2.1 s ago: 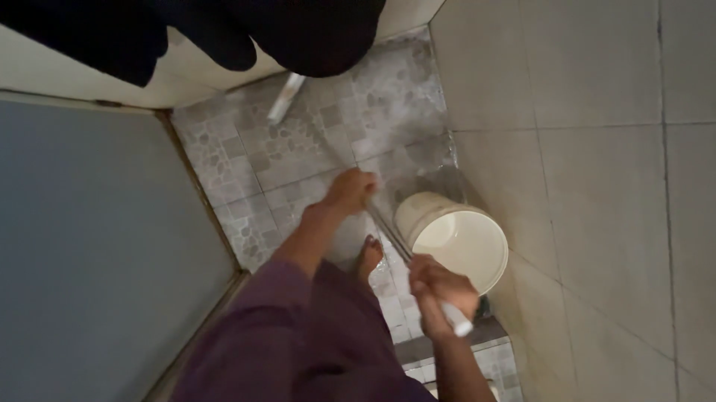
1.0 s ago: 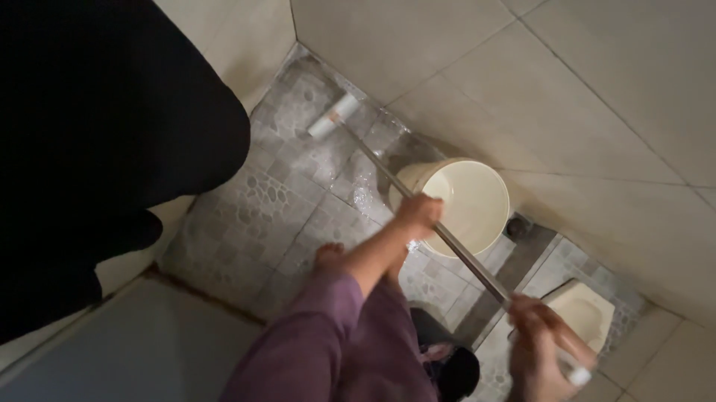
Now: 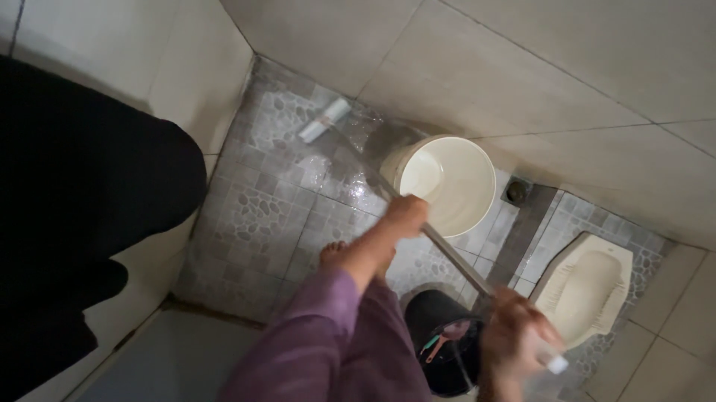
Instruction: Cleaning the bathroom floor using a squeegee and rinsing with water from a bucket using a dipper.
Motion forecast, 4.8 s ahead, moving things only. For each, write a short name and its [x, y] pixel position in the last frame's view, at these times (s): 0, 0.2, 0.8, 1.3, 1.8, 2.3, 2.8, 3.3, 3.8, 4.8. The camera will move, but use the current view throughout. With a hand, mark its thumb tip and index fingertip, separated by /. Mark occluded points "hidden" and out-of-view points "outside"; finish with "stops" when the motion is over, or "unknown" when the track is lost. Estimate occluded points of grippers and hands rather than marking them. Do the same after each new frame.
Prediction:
long-handled floor brush with white head: [383, 185] [326, 156] [407, 213] [333, 220] [427, 292] [462, 301] [536, 339] [541, 304] [585, 355] [613, 325]
left hand: [416, 228]/[419, 218] [360, 181]/[360, 182] [443, 246]/[437, 245] [360, 241]/[356, 242] [449, 328]/[453, 315] [465, 332]/[469, 326] [527, 371]/[517, 366] [508, 330]/[507, 325] [537, 381]/[536, 374] [558, 334]/[561, 332]
right hand: [519, 313]/[516, 332] [426, 257]/[424, 270] [542, 353]/[528, 356] [435, 336]/[437, 343] outside outside outside outside outside outside

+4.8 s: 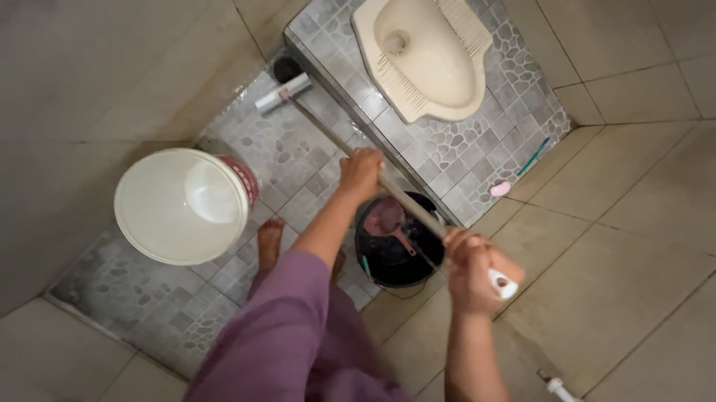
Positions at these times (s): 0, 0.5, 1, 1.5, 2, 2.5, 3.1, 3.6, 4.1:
long-handled floor brush with white head: [346, 148] [266, 153] [114, 58] [199, 117] stops
red plastic water dipper: [386, 219] [386, 219] [386, 219] [386, 219] [386, 219] [379, 215] [425, 237] [446, 246] [424, 259]
left hand: [381, 170]/[381, 167] [317, 158]/[313, 151] [201, 96]/[204, 91] [306, 213]/[303, 204] [361, 251]/[359, 245] [368, 239]/[368, 232] [372, 225]/[370, 227] [405, 237]/[405, 232] [377, 249]/[379, 241]
right hand: [476, 250]/[470, 276] [232, 132]/[238, 148] [41, 51]/outside [310, 188]/[318, 174] [385, 255]/[397, 247] [376, 233]/[385, 231] [422, 262]/[413, 264] [441, 273]/[429, 276] [409, 293]/[417, 289]

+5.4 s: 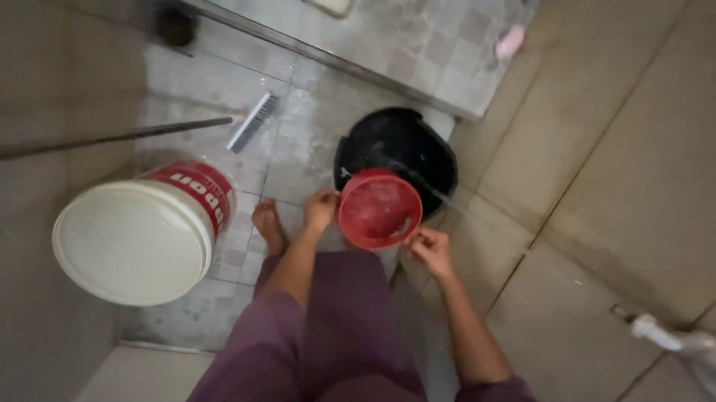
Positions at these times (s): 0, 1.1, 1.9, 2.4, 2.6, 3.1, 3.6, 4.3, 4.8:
red plastic water dipper: [379, 210] outside outside outside [176, 367] [314, 242] [361, 159] [343, 201] [274, 274]
left hand: [334, 194]/[336, 194] [205, 365]/[213, 358] [170, 401]/[176, 396] [204, 363]/[207, 357] [221, 333]/[226, 327] [293, 256]/[296, 253] [337, 214]/[335, 209] [318, 221]/[320, 217] [274, 247]/[280, 244]
right hand: [412, 239]/[408, 242] outside outside outside/[204, 397] [246, 366]/[234, 354] [347, 272]/[347, 260] [389, 185]/[389, 171] [385, 207]/[386, 216] [337, 273]/[339, 278]

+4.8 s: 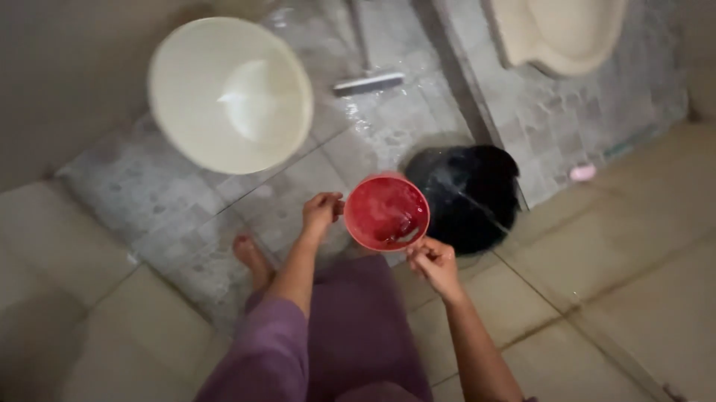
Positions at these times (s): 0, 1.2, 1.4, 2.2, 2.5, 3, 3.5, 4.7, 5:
red plastic water dipper: [386, 212] outside outside [250, 225] [366, 227] [460, 209] [425, 197] [404, 255] [354, 309]
left hand: [334, 195]/[340, 197] [24, 226]/[30, 224] [54, 232]/[63, 228] [220, 225]/[227, 225] [314, 219]/[317, 221] [402, 211]/[404, 211] [416, 203]/[417, 197] [390, 229]/[384, 221] [367, 277]/[361, 262]
right hand: [414, 249]/[410, 255] outside [26, 286]/outside [259, 270]/[261, 267] [354, 268]/[354, 270] [447, 235]/[445, 236] [417, 218]/[416, 217] [394, 287]/[378, 288] [340, 343]/[319, 337]

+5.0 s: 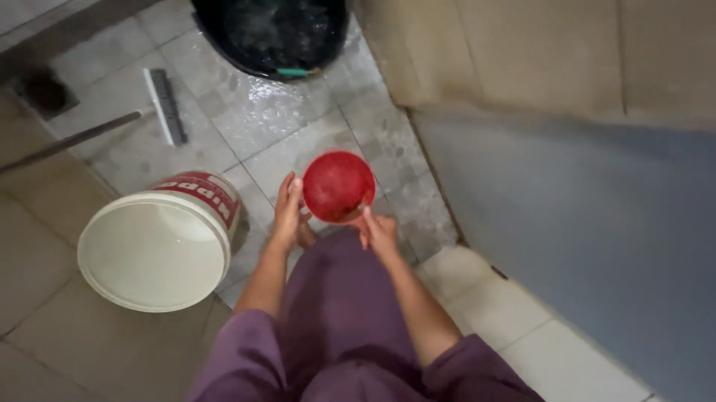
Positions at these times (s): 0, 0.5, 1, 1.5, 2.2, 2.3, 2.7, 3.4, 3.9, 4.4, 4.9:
red plastic water dipper: [338, 188] [384, 221] [369, 208] [344, 212] [325, 184] [324, 169] [329, 62] [269, 21] [249, 25] [252, 24] [290, 157]
left hand: [292, 181]/[290, 174] [380, 201]/[365, 196] [370, 194]/[359, 191] [325, 184]/[321, 183] [291, 185]/[288, 185] [291, 180]/[289, 180] [286, 137]/[286, 135] [252, 60]/[243, 58] [254, 58]/[245, 55] [238, 61]/[231, 66] [303, 189]/[286, 184]
right hand: [366, 210]/[358, 227] [403, 241]/[395, 256] [398, 218]/[393, 234] [374, 219]/[371, 240] [349, 202]/[348, 211] [346, 194]/[347, 199] [340, 110]/[344, 101] [298, 45]/[300, 48] [273, 16]/[286, 26] [286, 18]/[296, 36] [316, 138]/[331, 137]

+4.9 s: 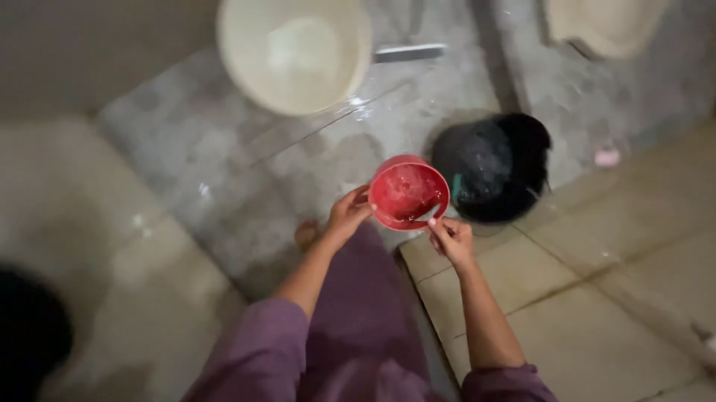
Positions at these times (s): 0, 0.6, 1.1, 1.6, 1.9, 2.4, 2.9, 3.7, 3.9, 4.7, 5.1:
red plastic water dipper: [408, 193] [208, 274] [101, 258] [213, 231] [279, 203] [427, 193] [499, 191] [471, 156] [486, 158] [350, 176] [208, 192]
left hand: [373, 205]/[370, 185] [222, 278]/[236, 269] [169, 244]/[175, 237] [221, 229]/[230, 227] [259, 220]/[266, 219] [361, 201]/[364, 202] [439, 191]/[439, 190] [467, 168]/[468, 160] [466, 168]/[460, 158] [327, 197]/[323, 177] [191, 200]/[195, 206]
right hand: [433, 219]/[430, 233] [253, 303]/[245, 284] [161, 285]/[151, 279] [249, 266]/[247, 257] [302, 250]/[300, 234] [406, 236]/[411, 230] [483, 214]/[489, 213] [476, 179]/[477, 177] [501, 178]/[489, 187] [383, 189]/[382, 198] [231, 193]/[244, 200]

